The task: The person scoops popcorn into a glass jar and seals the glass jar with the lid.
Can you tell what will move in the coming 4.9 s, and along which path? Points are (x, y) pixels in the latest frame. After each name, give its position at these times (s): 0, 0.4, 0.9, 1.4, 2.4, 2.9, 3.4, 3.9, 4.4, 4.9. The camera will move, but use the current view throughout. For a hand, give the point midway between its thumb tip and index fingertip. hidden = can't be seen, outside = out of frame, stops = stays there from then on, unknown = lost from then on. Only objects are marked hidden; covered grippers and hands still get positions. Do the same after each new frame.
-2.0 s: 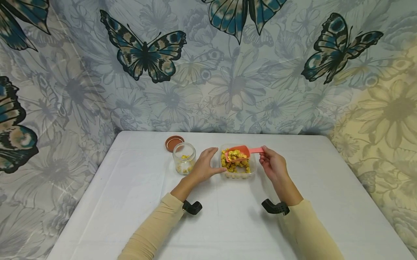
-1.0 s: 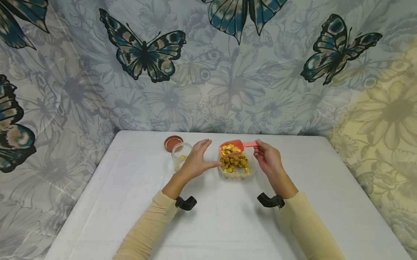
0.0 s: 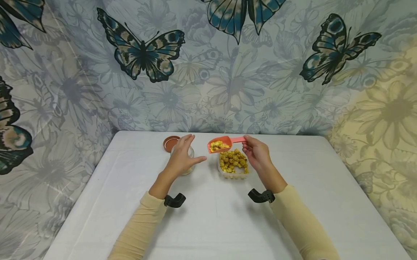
pink plastic scoop: (225, 143) (219, 143) (212, 143) (207, 144) (205, 144) (205, 144) (201, 141) (198, 140) stops
left hand: (206, 146) (199, 146) (194, 149) (189, 151) (188, 155) stops
right hand: (250, 136) (243, 136) (237, 136) (233, 137) (230, 138) (230, 136) (224, 131) (216, 127) (213, 127) (211, 127)

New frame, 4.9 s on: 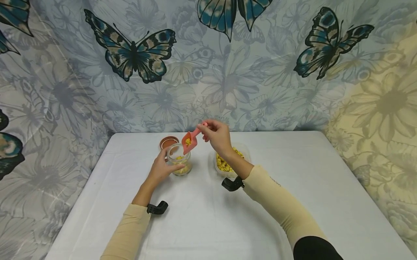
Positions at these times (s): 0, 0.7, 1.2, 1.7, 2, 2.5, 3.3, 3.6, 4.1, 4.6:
pink plastic scoop: (192, 139) (188, 140) (187, 140) (187, 140) (188, 140) (190, 140) (191, 139) (193, 138) (198, 135) (206, 134)
right hand: (205, 126) (199, 125) (194, 130) (196, 128) (201, 125) (204, 124) (209, 124) (213, 123) (221, 121) (231, 121)

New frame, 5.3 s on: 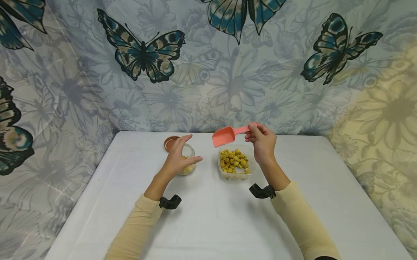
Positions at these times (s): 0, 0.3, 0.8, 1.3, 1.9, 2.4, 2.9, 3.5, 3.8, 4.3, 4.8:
pink plastic scoop: (228, 134) (234, 137) (240, 138) (244, 142) (249, 145) (252, 146) (244, 151) (241, 157) (240, 158) (242, 158) (243, 157)
left hand: (203, 146) (209, 147) (219, 151) (224, 156) (227, 160) (229, 161) stops
right hand: (255, 123) (261, 126) (266, 128) (269, 131) (270, 133) (265, 134) (263, 138) (257, 147) (260, 148) (263, 149) (264, 149)

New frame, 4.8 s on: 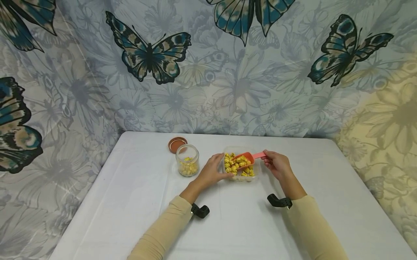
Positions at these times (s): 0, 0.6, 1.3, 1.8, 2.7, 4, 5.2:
pink plastic scoop: (248, 159) (249, 158) (250, 156) (250, 156) (249, 153) (243, 145) (225, 141)
right hand: (270, 151) (273, 150) (274, 149) (273, 148) (273, 145) (268, 137) (251, 134)

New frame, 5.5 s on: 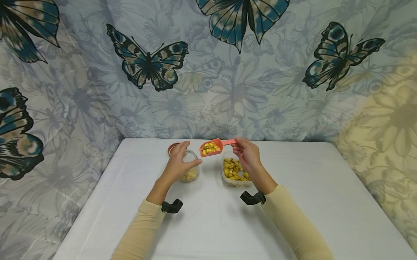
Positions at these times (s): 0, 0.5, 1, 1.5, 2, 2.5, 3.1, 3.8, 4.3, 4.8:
pink plastic scoop: (216, 146) (210, 146) (209, 146) (207, 147) (204, 147) (201, 146) (202, 146) (204, 147) (207, 147) (213, 146)
left hand: (201, 151) (195, 155) (193, 158) stops
right hand: (241, 138) (235, 138) (234, 138) (231, 139) (226, 136) (218, 133) (220, 133) (226, 134) (230, 135) (237, 135)

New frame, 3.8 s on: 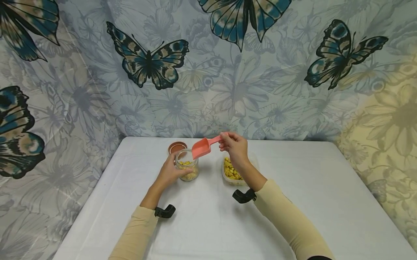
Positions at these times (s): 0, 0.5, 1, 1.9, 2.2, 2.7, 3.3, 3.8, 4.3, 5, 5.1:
pink plastic scoop: (205, 146) (208, 146) (213, 145) (224, 144) (228, 146) (234, 146) (240, 147) (245, 148) (249, 150) (251, 154) (252, 154)
left hand: (191, 161) (191, 161) (192, 160) (192, 157) (192, 156) (195, 152) (205, 150) (216, 154) (224, 159) (231, 166) (231, 166)
right hand: (227, 133) (231, 134) (238, 134) (250, 135) (254, 136) (261, 136) (267, 136) (271, 135) (274, 137) (271, 140) (269, 140)

